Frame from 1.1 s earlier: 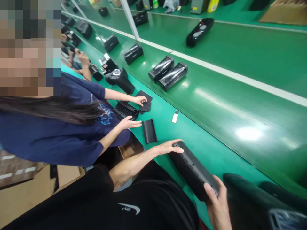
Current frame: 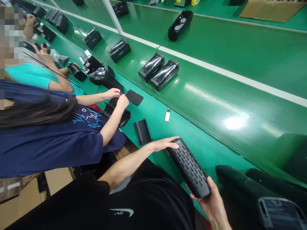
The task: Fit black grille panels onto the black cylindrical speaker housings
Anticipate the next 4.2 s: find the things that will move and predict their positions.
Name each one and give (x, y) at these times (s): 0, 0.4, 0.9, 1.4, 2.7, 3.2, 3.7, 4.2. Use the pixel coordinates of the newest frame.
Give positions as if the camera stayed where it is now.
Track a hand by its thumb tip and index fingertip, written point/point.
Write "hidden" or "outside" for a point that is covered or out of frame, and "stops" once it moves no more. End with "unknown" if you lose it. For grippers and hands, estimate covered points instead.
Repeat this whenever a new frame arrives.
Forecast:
black cylindrical speaker housing: (189, 167) (190, 159) (220, 116) (247, 121) stops
black curved grille panel: (142, 132) (142, 132) (142, 132) (144, 135) (180, 163) (198, 177) (192, 164) (186, 164)
left hand: (179, 147)/(180, 138) (180, 141)/(181, 133) (163, 133)/(162, 134) (139, 131)/(139, 133) (165, 149)/(170, 146) (167, 152)/(183, 140) (168, 147)/(175, 142) (170, 150)/(173, 146)
right hand: (206, 176)/(198, 174) (201, 177)/(196, 171) (225, 134)/(225, 131) (188, 136)/(201, 134) (197, 168)/(196, 163) unknown

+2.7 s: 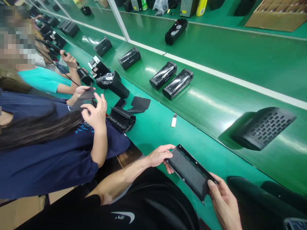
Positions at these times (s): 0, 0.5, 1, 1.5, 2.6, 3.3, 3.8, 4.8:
black curved grille panel: (190, 172) (231, 204) (205, 177) (197, 175) (200, 175) (199, 172) (198, 171) (190, 160)
left hand: (175, 158)/(179, 154) (187, 166)/(203, 152) (181, 156)/(187, 150) (181, 159)/(183, 154) (183, 161)/(185, 154) (181, 161)/(185, 153) (180, 161)/(185, 152) (108, 108)/(113, 115)

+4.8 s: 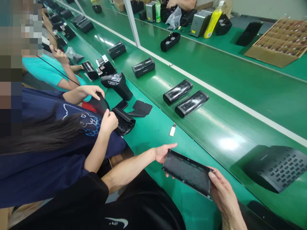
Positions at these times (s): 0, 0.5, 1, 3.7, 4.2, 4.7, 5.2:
black curved grille panel: (188, 173) (187, 173) (190, 168) (183, 167) (187, 170) (192, 173) (196, 175)
black cylindrical speaker housing: hidden hidden hidden hidden (204, 175) (206, 171) (213, 178)
left hand: (111, 109)/(116, 117) (130, 132)/(129, 131) (160, 144)/(165, 145) (185, 164)/(200, 162) (192, 168)/(204, 163) (195, 163)/(201, 152) (194, 159)/(200, 147)
right hand: (209, 172)/(205, 169) (201, 163)/(197, 162) (207, 165)/(205, 163) unknown

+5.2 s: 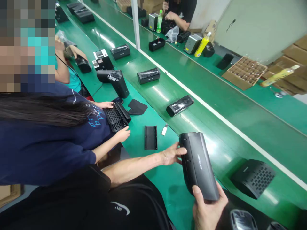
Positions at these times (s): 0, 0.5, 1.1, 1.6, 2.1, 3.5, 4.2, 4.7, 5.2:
black curved grille panel: (185, 165) (187, 187) (193, 184) (194, 185) (204, 192) (182, 193) (188, 180) (212, 144) (220, 140)
black cylindrical speaker housing: (199, 166) (196, 178) (200, 178) (200, 180) (198, 186) (180, 194) (185, 181) (210, 144) (217, 141)
left hand: (186, 149)/(189, 143) (181, 162)/(187, 145) (178, 159)/(183, 144) (178, 160)/(179, 146) (180, 164)/(183, 152) (166, 169)/(164, 164) (167, 165)/(166, 158) (148, 130)/(147, 131) (146, 131)/(146, 134)
right hand: (194, 184)/(216, 183) (194, 199)/(205, 188) (192, 200)/(208, 189) (201, 196)/(214, 186) (181, 194)/(200, 177) (183, 202)/(178, 200) (184, 200)/(181, 193) (205, 153)/(203, 151) (217, 143)/(214, 148)

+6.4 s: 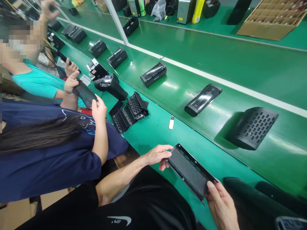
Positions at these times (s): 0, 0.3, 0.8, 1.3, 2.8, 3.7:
right hand: (208, 182)/(205, 178) (207, 180)/(205, 176) (207, 178)/(205, 175) (208, 177)/(205, 174) (206, 177)/(205, 174) (203, 175)/(203, 175)

